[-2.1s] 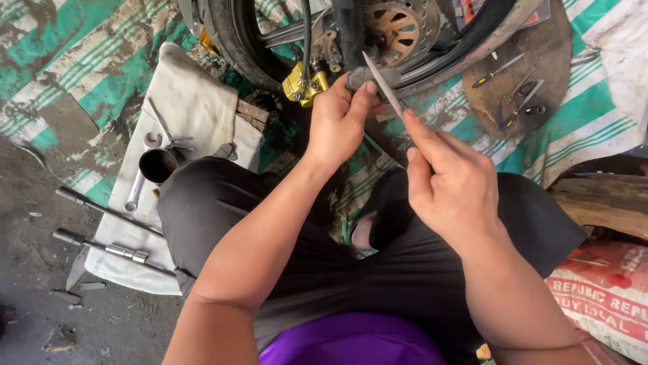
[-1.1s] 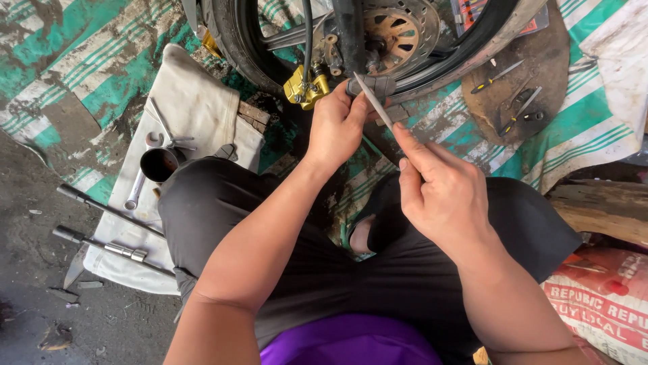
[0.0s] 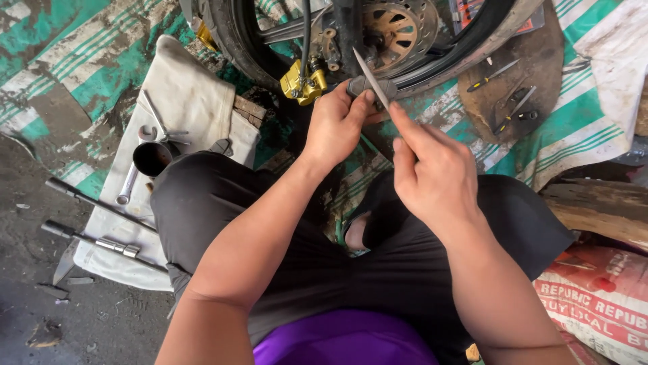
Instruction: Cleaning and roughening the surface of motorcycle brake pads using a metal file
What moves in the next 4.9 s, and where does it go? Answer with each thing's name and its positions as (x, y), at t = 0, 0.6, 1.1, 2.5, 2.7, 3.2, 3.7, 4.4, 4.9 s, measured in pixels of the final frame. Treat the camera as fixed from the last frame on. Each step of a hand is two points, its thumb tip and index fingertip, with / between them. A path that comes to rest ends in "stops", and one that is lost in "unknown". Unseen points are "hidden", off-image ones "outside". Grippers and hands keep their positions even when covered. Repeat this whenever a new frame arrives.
metal file with yellow-black handle: (377, 86) (380, 81) (380, 71) (389, 102) (383, 100) (386, 102) (400, 103) (393, 107) (400, 82)
left hand: (369, 93)/(376, 97) (373, 90)/(379, 95) (374, 96)/(381, 93) (358, 89)/(366, 86) (361, 87)/(371, 82) stops
right hand: (402, 140)/(388, 107) (406, 133)/(390, 98) (396, 120)/(387, 86) (411, 151)/(398, 118) (403, 150)/(390, 116) (406, 152)/(394, 117) (416, 154)/(407, 119) (414, 164)/(408, 123) (416, 135)/(408, 100)

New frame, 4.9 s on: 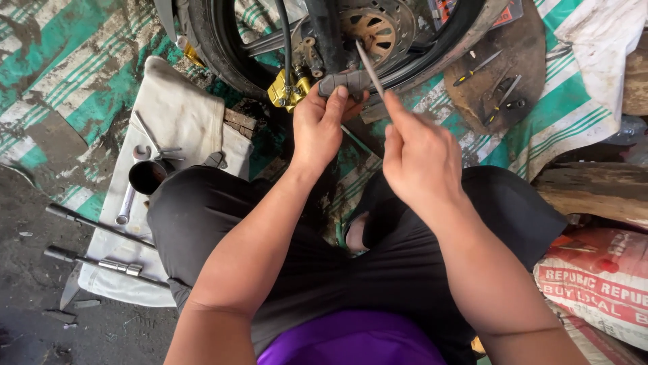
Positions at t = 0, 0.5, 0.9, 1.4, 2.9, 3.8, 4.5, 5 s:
grey grooved brake pad: (344, 83) (344, 83) (356, 85) (361, 88) (332, 77) (321, 72) (316, 74) (322, 76)
metal file with yellow-black handle: (376, 78) (392, 70) (405, 83) (408, 80) (369, 83) (377, 72) (349, 80) (352, 81)
left hand: (339, 86)/(350, 81) (336, 87)/(345, 79) (298, 80)/(361, 63) (318, 83)/(366, 66) (332, 85)/(331, 64) (322, 80)/(315, 61) (318, 77)/(316, 59) (322, 80)/(319, 63)
right hand: (397, 128)/(386, 95) (404, 112)/(398, 82) (419, 125)/(422, 91) (422, 127)/(416, 98) (394, 137)/(386, 99) (405, 132)/(395, 98) (373, 140)/(361, 103) (372, 140)/(363, 102)

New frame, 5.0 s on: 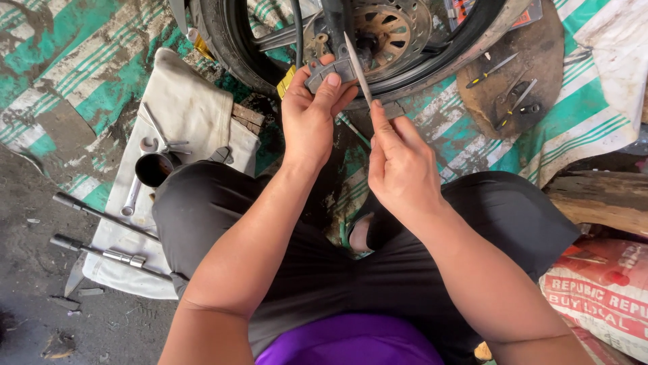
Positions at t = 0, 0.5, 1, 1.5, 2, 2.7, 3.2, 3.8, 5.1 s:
grey grooved brake pad: (332, 73) (328, 84) (372, 91) (393, 100) (380, 94) (377, 96) (378, 97) (380, 101) (381, 96)
metal file with yellow-black handle: (362, 79) (600, 54) (521, 70) (444, 102) (399, 118) (404, 94) (396, 73) (385, 100) (389, 119)
left hand: (332, 77)/(330, 60) (326, 90)/(321, 73) (369, 99)/(369, 79) (393, 109)/(392, 89) (377, 100)/(382, 80) (373, 100)/(378, 85) (374, 102)/(381, 87) (379, 105)/(383, 92) (382, 106)/(372, 84)
right hand: (381, 140)/(373, 102) (598, 83)/(603, 53) (526, 96)/(518, 92) (467, 165)/(463, 124) (418, 169)/(407, 137) (420, 148)/(414, 117) (415, 128)/(407, 98) (401, 150)/(393, 123) (404, 167)/(397, 140)

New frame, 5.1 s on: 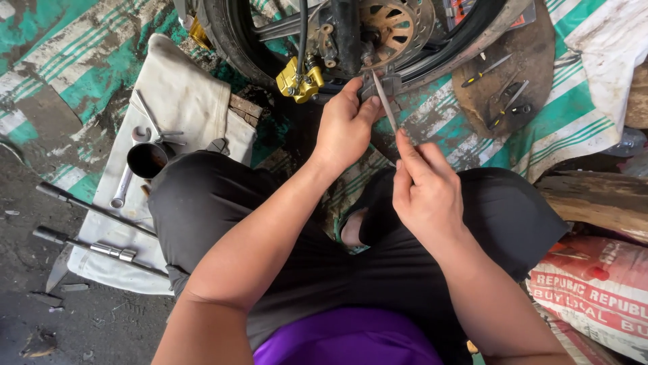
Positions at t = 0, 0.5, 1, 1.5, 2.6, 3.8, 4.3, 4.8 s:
grey grooved brake pad: (380, 86) (383, 84) (379, 82) (374, 75) (379, 89) (387, 96) (389, 100) (379, 93)
metal file with yellow-black handle: (388, 109) (392, 104) (396, 79) (391, 100) (396, 86) (385, 85) (378, 86) (403, 101)
left hand: (381, 96)/(370, 74) (379, 98)/(377, 78) (376, 95)/(382, 70) (365, 85)/(372, 68) (368, 92)/(374, 74) (379, 95)/(384, 78) (381, 97)/(389, 82) (365, 93)/(376, 81)
right hand: (401, 159)/(396, 131) (406, 156)/(402, 126) (407, 137)/(402, 106) (421, 144)/(412, 120) (430, 121)/(417, 102) (432, 119)/(416, 102) (427, 112)/(412, 95) (443, 127)/(426, 110)

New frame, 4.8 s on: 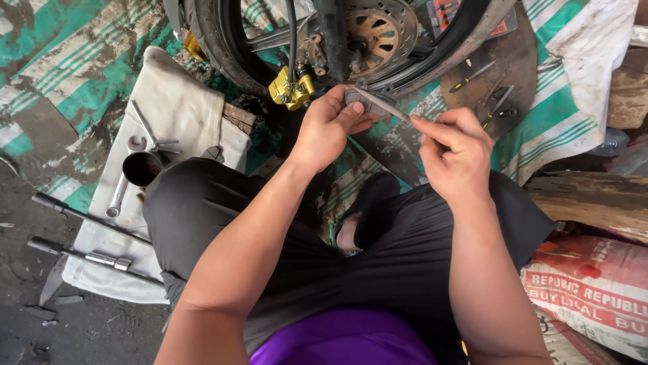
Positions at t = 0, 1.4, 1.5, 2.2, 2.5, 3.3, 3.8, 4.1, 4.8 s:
grey grooved brake pad: (369, 102) (382, 112) (383, 112) (385, 115) (381, 110) (383, 113) (380, 110) stops
metal file with yellow-black handle: (391, 109) (377, 104) (366, 98) (366, 98) (400, 110) (372, 101) (398, 108) (384, 104) (391, 106)
left hand: (355, 102)/(366, 91) (373, 110)/(379, 109) (377, 111)/(383, 112) (378, 110)/(382, 119) (371, 104)/(378, 108) (370, 105)/(376, 110) (369, 104)/(376, 107) (370, 106)/(373, 115) (366, 103)/(371, 111)
right hand: (430, 133)/(413, 117) (413, 131)/(398, 116) (406, 125)/(388, 108) (411, 123)/(393, 109) (438, 135)/(423, 121) (414, 122)/(396, 109) (440, 129)/(421, 112) (425, 123)/(406, 109) (436, 127)/(417, 112)

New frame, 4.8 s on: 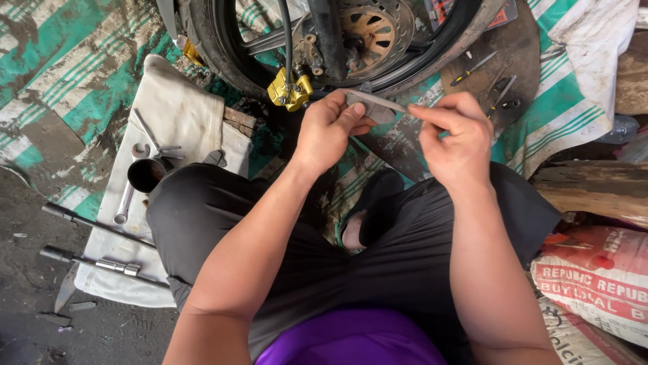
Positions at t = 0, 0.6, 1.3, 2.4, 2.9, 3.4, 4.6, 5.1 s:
grey grooved brake pad: (370, 107) (369, 107) (362, 92) (377, 108) (382, 112) (361, 97) (370, 108) (374, 113)
metal file with yellow-black handle: (385, 102) (379, 102) (385, 89) (364, 101) (365, 99) (384, 98) (378, 99) (362, 96)
left hand: (359, 101)/(366, 108) (361, 100)/(366, 108) (352, 93)/(359, 88) (370, 107)/(374, 112) (375, 109)/(377, 119) (349, 95)/(355, 85) (364, 103)/(368, 111) (370, 110)/(370, 119)
right hand: (431, 121)/(411, 107) (425, 120)/(404, 104) (423, 118)/(410, 99) (410, 112)/(391, 100) (413, 113)/(394, 100) (418, 119)/(408, 107) (411, 115)/(402, 105) (396, 111)/(387, 101)

